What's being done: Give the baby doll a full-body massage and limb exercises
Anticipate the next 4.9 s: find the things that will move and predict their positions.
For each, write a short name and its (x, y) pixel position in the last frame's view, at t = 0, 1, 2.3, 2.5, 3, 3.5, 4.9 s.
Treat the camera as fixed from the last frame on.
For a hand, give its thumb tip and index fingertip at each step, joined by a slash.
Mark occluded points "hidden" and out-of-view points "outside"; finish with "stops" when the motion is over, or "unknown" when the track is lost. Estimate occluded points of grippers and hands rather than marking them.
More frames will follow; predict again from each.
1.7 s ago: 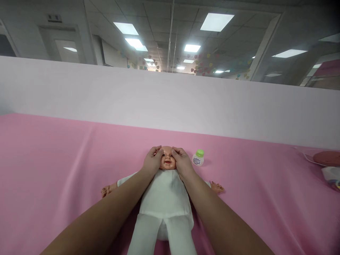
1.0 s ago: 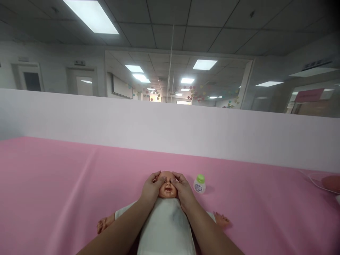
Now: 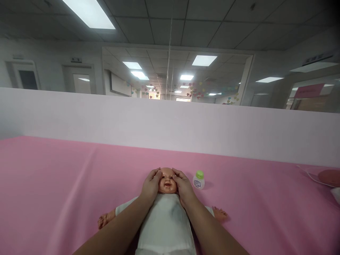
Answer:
left hand: (161, 171)/(161, 170) (160, 174)/(161, 170) (166, 175)/(163, 172) (163, 173)/(163, 170) (170, 184)/(160, 166) unknown
right hand: (172, 175)/(172, 169) (173, 176)/(172, 170) (170, 176)/(172, 172) (174, 172)/(172, 172) (169, 177)/(173, 167) (166, 179)/(176, 165) (171, 177)/(174, 167)

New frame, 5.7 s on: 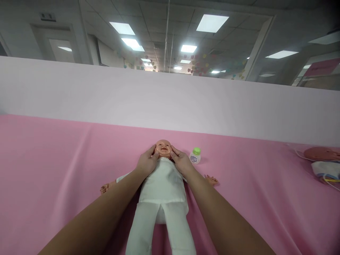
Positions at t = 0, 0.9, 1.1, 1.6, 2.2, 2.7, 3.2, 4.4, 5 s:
left hand: (157, 151)/(155, 145) (162, 155)/(156, 145) (159, 152)/(156, 145) (163, 156)/(157, 145) (158, 153)/(155, 145) (160, 152)/(156, 144) (161, 155)/(156, 144) (160, 154)/(155, 145) (159, 150)/(155, 145)
right hand: (170, 151)/(170, 145) (165, 156)/(170, 146) (168, 154)/(170, 146) (164, 157)/(169, 145) (168, 154)/(169, 147) (168, 152)/(168, 149) (165, 156)/(169, 150) (166, 155)/(169, 148) (168, 152)/(167, 148)

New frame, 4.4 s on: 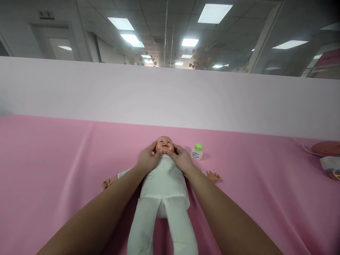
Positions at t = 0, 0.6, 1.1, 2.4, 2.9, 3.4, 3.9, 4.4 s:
left hand: (160, 150)/(155, 141) (159, 147)/(155, 142) (161, 152)/(155, 142) (159, 143)/(157, 139) (194, 141)/(197, 154) (183, 138)/(190, 150) (143, 154)/(159, 158) (129, 153)/(151, 153)
right hand: (167, 151)/(169, 145) (169, 148)/(168, 145) (166, 153)/(169, 146) (189, 150)/(188, 144) (197, 156)/(194, 142) (199, 155)/(196, 143) (147, 184)/(146, 160) (126, 226)/(133, 180)

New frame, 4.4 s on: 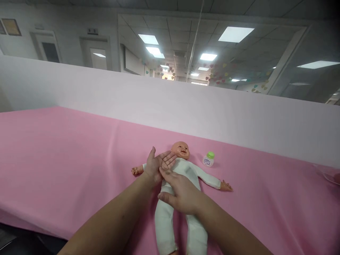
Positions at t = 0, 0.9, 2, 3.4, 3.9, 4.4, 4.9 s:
left hand: (156, 147)/(171, 151) (158, 149)/(172, 152) (152, 146)/(168, 148) (156, 143)/(170, 148) (162, 145)/(176, 149) (168, 143)/(175, 149) unknown
right hand: (158, 195)/(159, 167) (157, 190)/(159, 166) (155, 194)/(157, 168) (156, 189)/(163, 160) (157, 186)/(163, 157) (159, 180)/(166, 167) (189, 176)/(190, 166)

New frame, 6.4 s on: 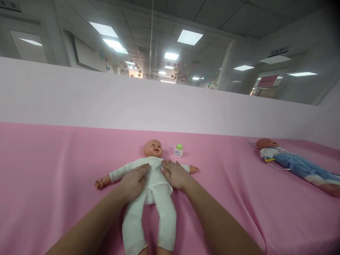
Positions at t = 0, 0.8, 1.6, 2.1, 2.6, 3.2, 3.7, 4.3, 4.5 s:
left hand: (146, 176)/(151, 166) (159, 176)/(159, 165) (145, 168)/(144, 161) (145, 169)/(144, 161) unknown
right hand: (161, 169)/(161, 162) (165, 171)/(164, 164) (151, 195)/(146, 178) (164, 174)/(166, 165) (164, 175)/(166, 166) (165, 177)/(167, 167) (147, 196)/(146, 175) (166, 170)/(167, 163) (166, 170)/(166, 163)

